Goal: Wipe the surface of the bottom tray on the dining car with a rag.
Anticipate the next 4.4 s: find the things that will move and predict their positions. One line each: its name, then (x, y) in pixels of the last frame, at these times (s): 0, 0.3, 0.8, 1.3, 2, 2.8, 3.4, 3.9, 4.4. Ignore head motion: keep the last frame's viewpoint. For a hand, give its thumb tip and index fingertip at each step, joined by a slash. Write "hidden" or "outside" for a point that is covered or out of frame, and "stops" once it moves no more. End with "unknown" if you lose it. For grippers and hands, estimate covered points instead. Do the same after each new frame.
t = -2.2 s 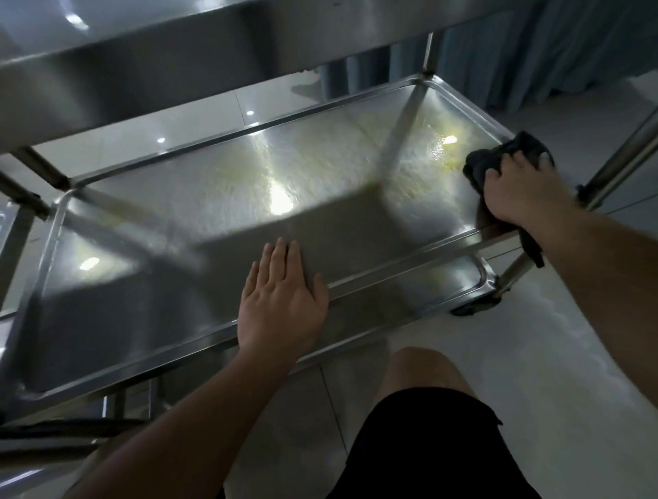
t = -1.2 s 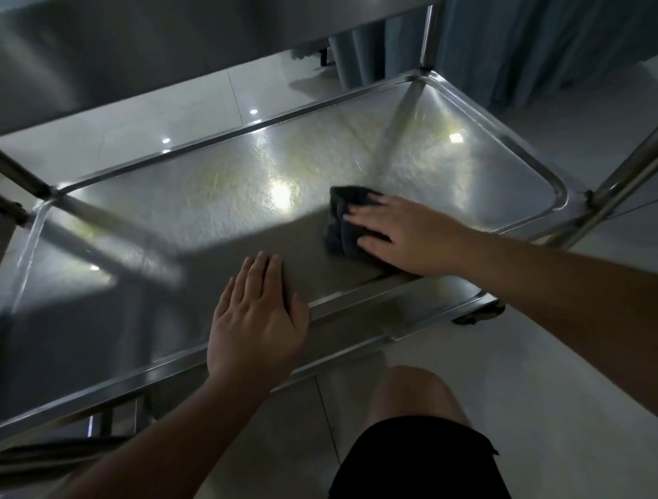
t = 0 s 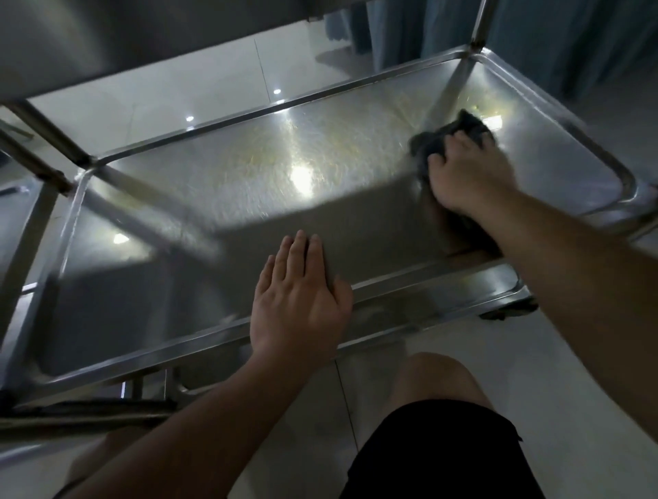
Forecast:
dark gray rag: (450, 154) (337, 196) (401, 176) (386, 177) (357, 258) (284, 277) (231, 341) hidden hidden
left hand: (337, 272)/(312, 234) (338, 275)/(310, 237) (205, 287)/(190, 265) (211, 292)/(188, 266) (200, 285)/(187, 264) (202, 284)/(187, 264) (180, 316)/(185, 296) unknown
right hand: (438, 154)/(448, 146) (337, 210)/(332, 187) (378, 176)/(407, 165) (376, 183)/(389, 166) (352, 299)/(354, 249) (263, 319)/(292, 265) (259, 374)/(231, 343) unknown

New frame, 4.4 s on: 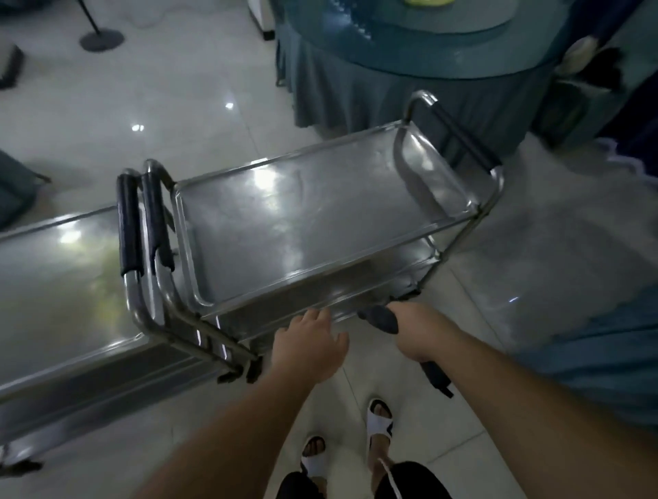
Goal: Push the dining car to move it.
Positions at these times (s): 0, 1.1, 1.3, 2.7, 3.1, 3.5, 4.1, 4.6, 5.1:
dark gray rag: (389, 321) outside outside (507, 36) (453, 22) (406, 0) (348, 6) (255, 27) (210, 76)
left hand: (345, 330)/(328, 306) outside/(634, 241) (657, 221)/(634, 204) (485, 52)/(460, 55) (427, 37)/(406, 43) (385, 27)/(367, 34) (331, 21)/(316, 30) (243, 45)/(230, 57) (235, 80)/(230, 98)
right hand: (405, 340)/(391, 320) outside outside (517, 39)/(507, 40) (465, 23)/(454, 25) (416, 1)/(407, 4) outside/(347, 8) (263, 19)/(256, 30) (212, 64)/(207, 82)

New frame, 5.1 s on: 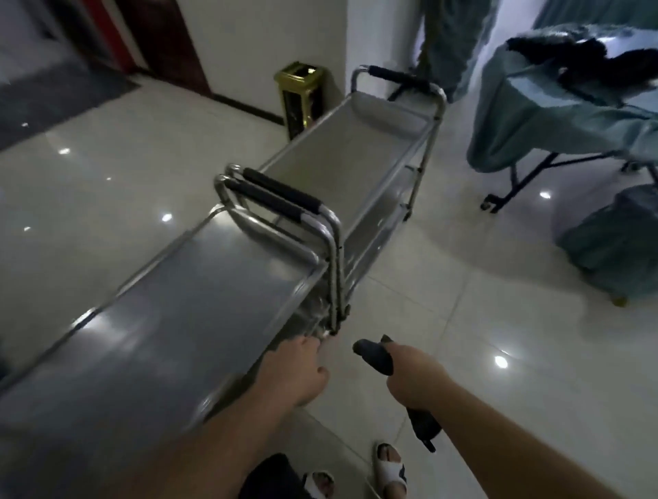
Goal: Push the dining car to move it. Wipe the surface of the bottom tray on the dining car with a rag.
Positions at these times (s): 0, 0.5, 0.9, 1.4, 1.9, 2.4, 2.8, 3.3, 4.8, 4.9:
dark gray rag: (380, 359) (294, 433) outside outside outside outside (188, 436) (157, 481) outside outside
left hand: (325, 364)/(317, 342) outside outside outside outside outside outside outside outside outside
right hand: (395, 377)/(381, 352) (316, 438)/(301, 435) outside outside outside outside (192, 450)/(188, 428) (164, 491)/(150, 476) outside outside

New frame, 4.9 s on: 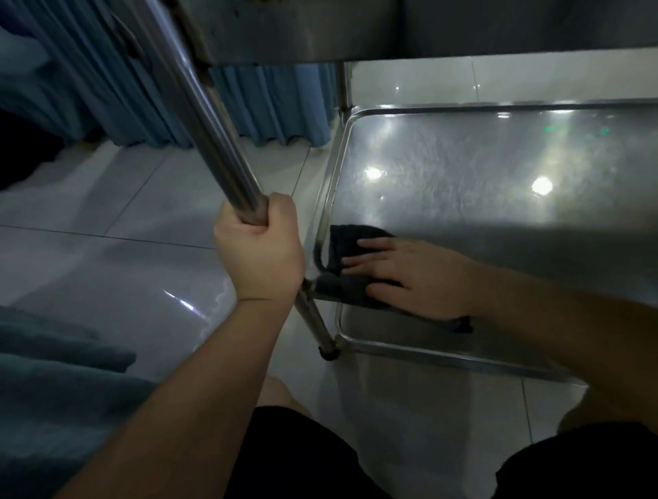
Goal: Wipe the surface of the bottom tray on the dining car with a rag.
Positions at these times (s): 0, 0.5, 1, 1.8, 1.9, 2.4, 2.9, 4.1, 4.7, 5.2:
dark gray rag: (356, 263) (344, 175) (359, 253) (657, 286) outside outside outside outside outside outside
left hand: (272, 198)/(263, 224) (279, 197)/(268, 215) (273, 193)/(262, 208) (536, 281)/(525, 275) (556, 289)/(548, 283) outside outside outside outside outside
right hand: (365, 285)/(344, 267) (324, 189)/(324, 172) (345, 281)/(342, 250) outside/(631, 275) outside outside outside outside outside outside

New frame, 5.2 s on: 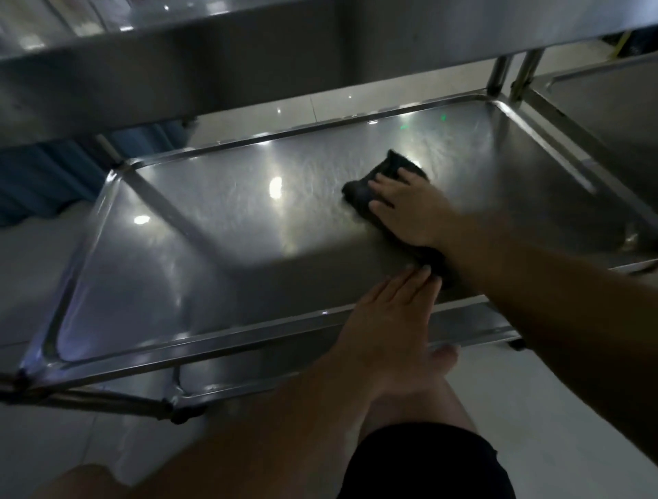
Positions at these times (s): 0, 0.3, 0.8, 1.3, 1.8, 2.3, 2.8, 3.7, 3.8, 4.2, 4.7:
dark gray rag: (385, 189) (428, 196) (325, 241) (326, 167) (386, 196) (255, 209) (249, 237) (260, 314) (263, 328) (276, 443) (237, 352)
left hand: (454, 338)/(439, 267) (293, 281)/(289, 258) (213, 280)/(202, 261) (212, 281)/(202, 256) (210, 279)/(201, 253) (203, 277)/(204, 257) (202, 275)/(199, 259) (195, 279)/(196, 264) (194, 289)/(193, 269) (200, 421)/(205, 403) (181, 424)/(184, 428)
right hand: (371, 204)/(372, 185) (421, 210)/(422, 188) (327, 274)/(322, 246) (305, 172)/(318, 163) (367, 208)/(381, 186) (236, 224)/(250, 199) (237, 263)/(239, 231) (280, 348)/(253, 317) (286, 350)/(260, 330) (288, 444)/(269, 436) (244, 351)/(238, 350)

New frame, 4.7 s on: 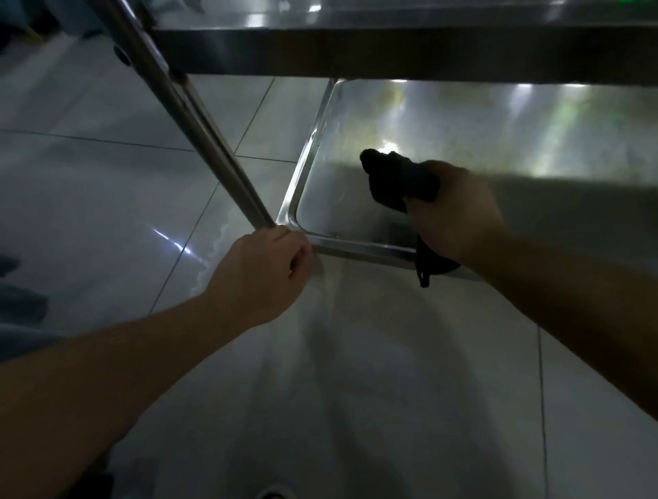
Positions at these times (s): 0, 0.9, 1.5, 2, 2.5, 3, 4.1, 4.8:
dark gray rag: (403, 187) (350, 216) (311, 191) (363, 151) (346, 139) (302, 197) (550, 252) outside
left hand: (306, 249)/(304, 258) (268, 176)/(261, 184) (268, 187)/(264, 189) (268, 190)/(261, 193) (269, 192)/(261, 192) (266, 193)/(262, 197) (474, 280)/(471, 268) outside
right hand: (414, 190)/(405, 186) (351, 233)/(354, 212) (305, 205)/(309, 176) (338, 151)/(358, 128) (325, 138)/(337, 117) (284, 228)/(276, 202) (556, 293)/(530, 253) outside

